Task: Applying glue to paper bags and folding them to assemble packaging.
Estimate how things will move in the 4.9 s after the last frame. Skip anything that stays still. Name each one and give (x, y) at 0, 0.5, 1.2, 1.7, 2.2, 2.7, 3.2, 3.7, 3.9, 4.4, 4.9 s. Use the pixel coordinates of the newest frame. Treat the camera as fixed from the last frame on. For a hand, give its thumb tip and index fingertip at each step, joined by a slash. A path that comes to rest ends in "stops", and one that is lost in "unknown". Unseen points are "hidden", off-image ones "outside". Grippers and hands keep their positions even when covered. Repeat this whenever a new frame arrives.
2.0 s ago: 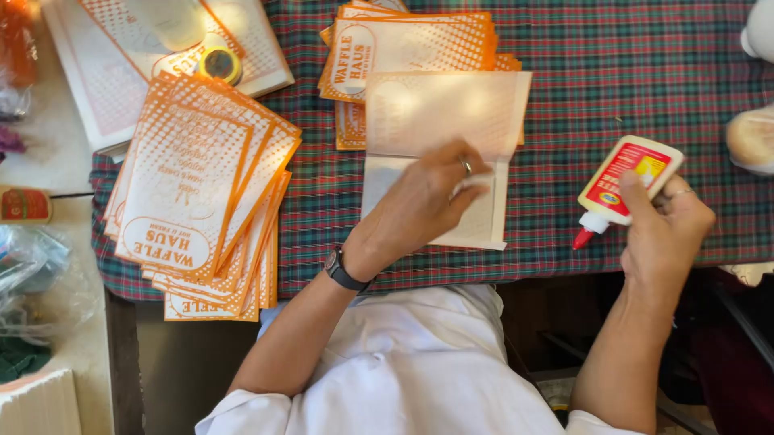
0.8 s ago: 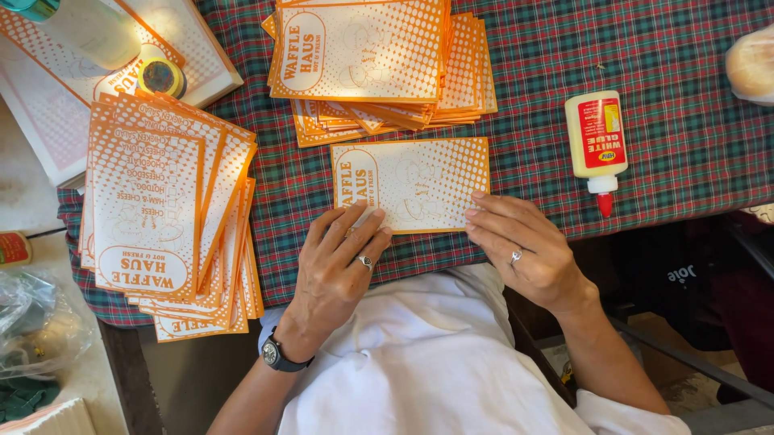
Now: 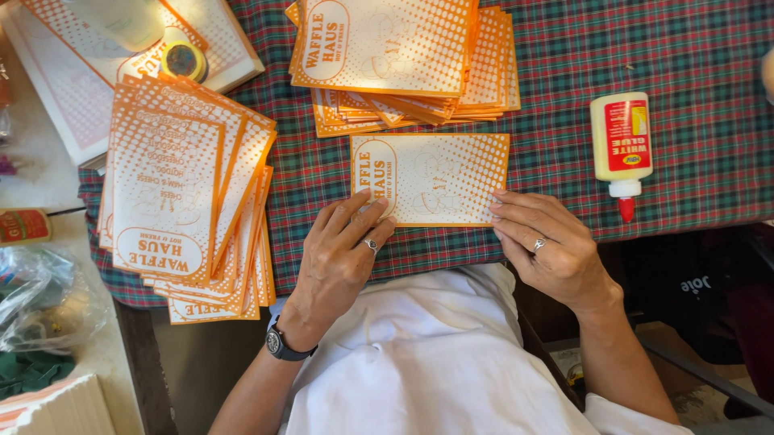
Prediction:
orange and white Waffle Haus paper bag: (429, 180) (427, 179) (432, 179) (433, 179) (431, 177) (433, 179) (430, 178) (431, 174) (432, 178) (427, 180) (380, 45)
orange and white Waffle Haus paper bag: (167, 197) (167, 197) (167, 197) (167, 197) (167, 197) (167, 197) (167, 197) (167, 197) (167, 197) (167, 197) (413, 238)
left hand: (381, 224)/(393, 220) (373, 218)/(377, 211) (356, 225)/(368, 212) (366, 230)/(375, 212) (377, 221)/(375, 208) (361, 215)/(367, 205) (363, 214)/(371, 205) (484, 177)/(476, 131) (401, 161)/(392, 132) (332, 172)/(335, 128) (429, 270)/(452, 230)
right hand: (493, 222)/(490, 224) (498, 221)/(493, 225) (493, 224)/(493, 223) (494, 221)/(494, 225) (497, 219)/(498, 223) (486, 218)/(496, 206) (493, 226)/(497, 146) (495, 225)/(496, 147) (492, 227)/(494, 148) (491, 228)/(499, 146) (448, 127)/(457, 86)

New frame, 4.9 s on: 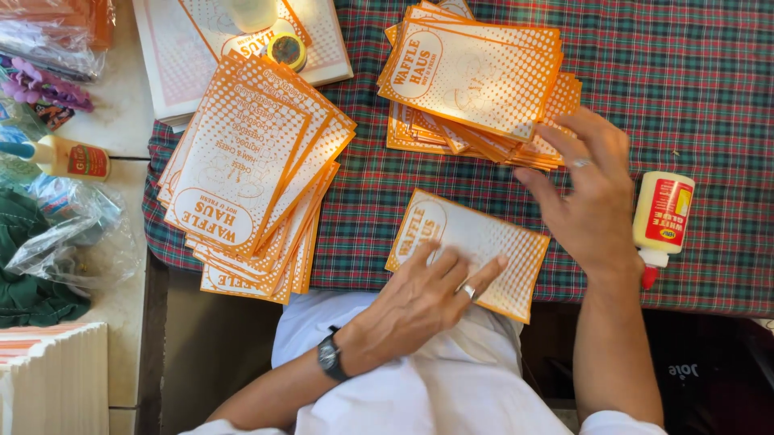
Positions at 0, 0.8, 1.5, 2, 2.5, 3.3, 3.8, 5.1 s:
orange and white Waffle Haus paper bag: (472, 79) (480, 61) stops
orange and white Waffle Haus paper bag: (467, 255) (489, 205) (498, 205) (494, 203) (491, 189) (494, 188) (500, 169) (506, 167)
left hand: (471, 289)/(504, 256) (464, 246)/(475, 227) (481, 200)/(476, 203) (508, 233)/(530, 220) (544, 229)/(551, 213) (526, 272)/(549, 212) (552, 209)/(566, 178) (548, 168)/(564, 167)
right hand: (519, 164)/(541, 130) (562, 262)/(558, 242) (585, 255)/(552, 238) (557, 254)/(564, 228) (542, 265)/(541, 267) (543, 266)/(562, 229) (530, 283)/(548, 239) (557, 247)/(573, 207)

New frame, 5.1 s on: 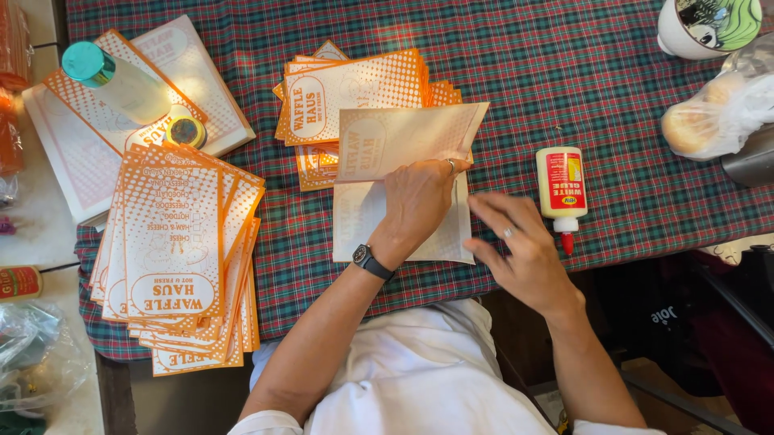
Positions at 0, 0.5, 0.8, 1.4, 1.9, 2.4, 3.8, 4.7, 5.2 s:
white glue bottle with red nozzle: (562, 190) (562, 190) (562, 190) (562, 190) (562, 190) (562, 190) (526, 178) (545, 244) (512, 248)
orange and white Waffle Haus paper bag: (404, 181) (405, 181) (404, 182) (402, 182) (402, 179) (401, 181) (399, 181) (398, 182) (399, 206)
left hand: (450, 171)/(465, 166) (451, 175)/(466, 168) (462, 178)/(466, 166) (458, 174)/(444, 172) (458, 194)/(453, 194) (460, 232)/(461, 189) (447, 279)/(445, 221) (453, 258)/(443, 219) (403, 247)/(443, 217)
right hand: (465, 241)/(467, 202) (463, 231)/(462, 208) (451, 231)/(456, 198) (450, 290)/(447, 247) (452, 288)/(450, 245) (484, 297)/(485, 269) (517, 183)/(546, 167) (546, 259)/(569, 236) (502, 260)/(529, 242)

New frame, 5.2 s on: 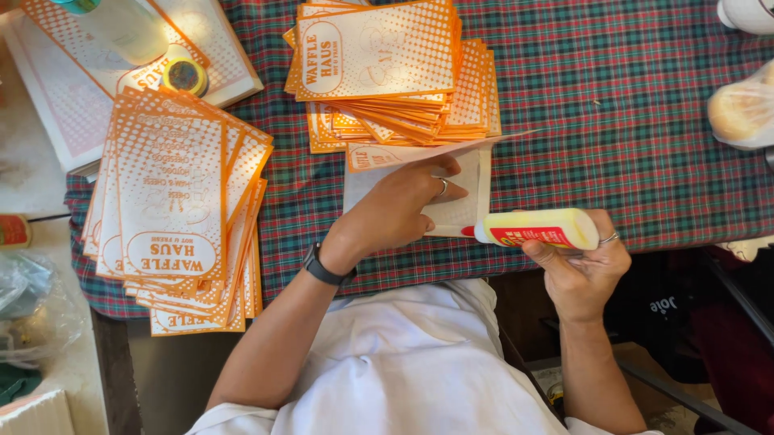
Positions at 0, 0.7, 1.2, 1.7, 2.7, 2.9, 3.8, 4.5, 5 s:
white glue bottle with red nozzle: (537, 230) (407, 225) (589, 170) (577, 173) stops
orange and white Waffle Haus paper bag: (418, 176) (429, 148) (422, 160) (432, 181) stops
left hand: (420, 221)/(466, 192) (454, 150)/(454, 178) (460, 207)/(461, 190) (441, 210)/(408, 185) (395, 227)/(398, 219) (397, 226)/(395, 217) (386, 220)/(387, 217) stops
right hand: (526, 242)/(556, 225) (389, 239)/(413, 209) (590, 151)/(595, 158) (590, 145)/(587, 117) (489, 228)/(483, 232) (489, 228)/(484, 230) (483, 228)/(479, 230) (496, 225)/(485, 225) (491, 225)/(483, 228)

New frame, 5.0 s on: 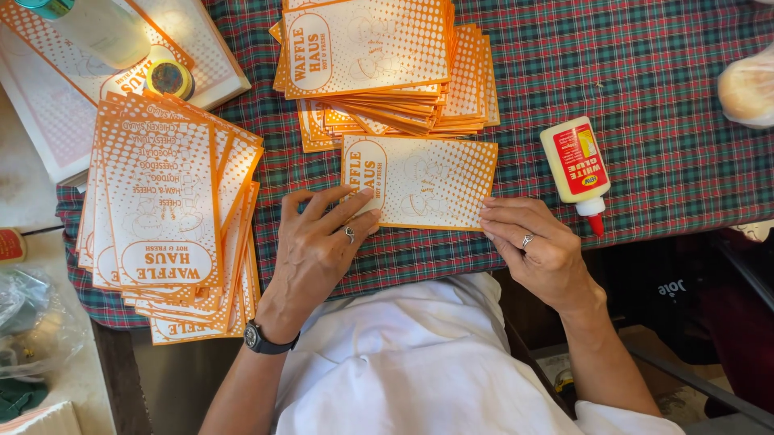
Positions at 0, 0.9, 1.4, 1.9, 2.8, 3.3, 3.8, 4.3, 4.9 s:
orange and white Waffle Haus paper bag: (418, 182) (419, 182) (417, 182) (413, 182) (388, 202) (391, 205) (388, 204) (356, 45) (360, 51)
orange and white Waffle Haus paper bag: (158, 205) (158, 205) (158, 205) (158, 205) (158, 205) (158, 205) (158, 205) (380, 246) (404, 204)
left hand: (374, 219)/(379, 216) (363, 225)/(367, 217) (352, 210)/(353, 208) (480, 208)/(475, 176) (388, 187)/(373, 152) (335, 196)/(315, 153) (286, 220)/(286, 161) (380, 273)/(401, 228) (183, 205)/(149, 184)
right hand: (486, 223)/(478, 227) (474, 226)/(476, 225) (479, 228)/(486, 159) (487, 231)/(480, 159) (450, 249)/(453, 174) (459, 266)/(456, 171) (449, 257)/(454, 174) (429, 136)/(420, 98) (458, 230)/(444, 226)

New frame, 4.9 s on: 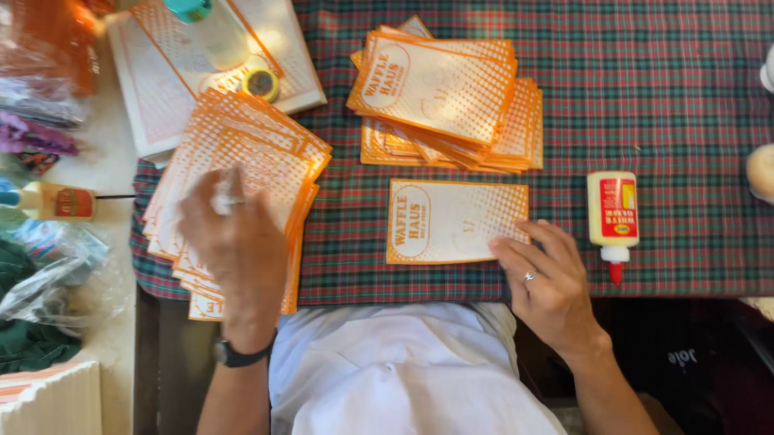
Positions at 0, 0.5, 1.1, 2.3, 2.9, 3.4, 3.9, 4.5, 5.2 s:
white glue bottle with red nozzle: (613, 216) (613, 216) (613, 216) (600, 228) (596, 240) (584, 268) (465, 271) (628, 230) (612, 230)
orange and white Waffle Haus paper bag: (457, 222) (459, 224) (462, 224) (457, 201) (458, 201) (456, 200) (467, 192) (468, 223) (459, 224)
left hand: (257, 192)/(238, 169) (467, 267)/(474, 244) (463, 227)/(468, 222) (503, 259)/(500, 187) (503, 259)/(500, 186) (497, 248)/(501, 182) (495, 211)/(504, 197) (520, 267)/(514, 267) (472, 272)/(461, 275)
right hand: (500, 255)/(488, 249) (561, 249)/(550, 231) (530, 255)/(501, 240) (584, 236)/(622, 227) (583, 247)/(619, 239) (570, 277)/(609, 269) (445, 282)/(475, 256) (645, 221)/(639, 214) (534, 263)/(537, 258)

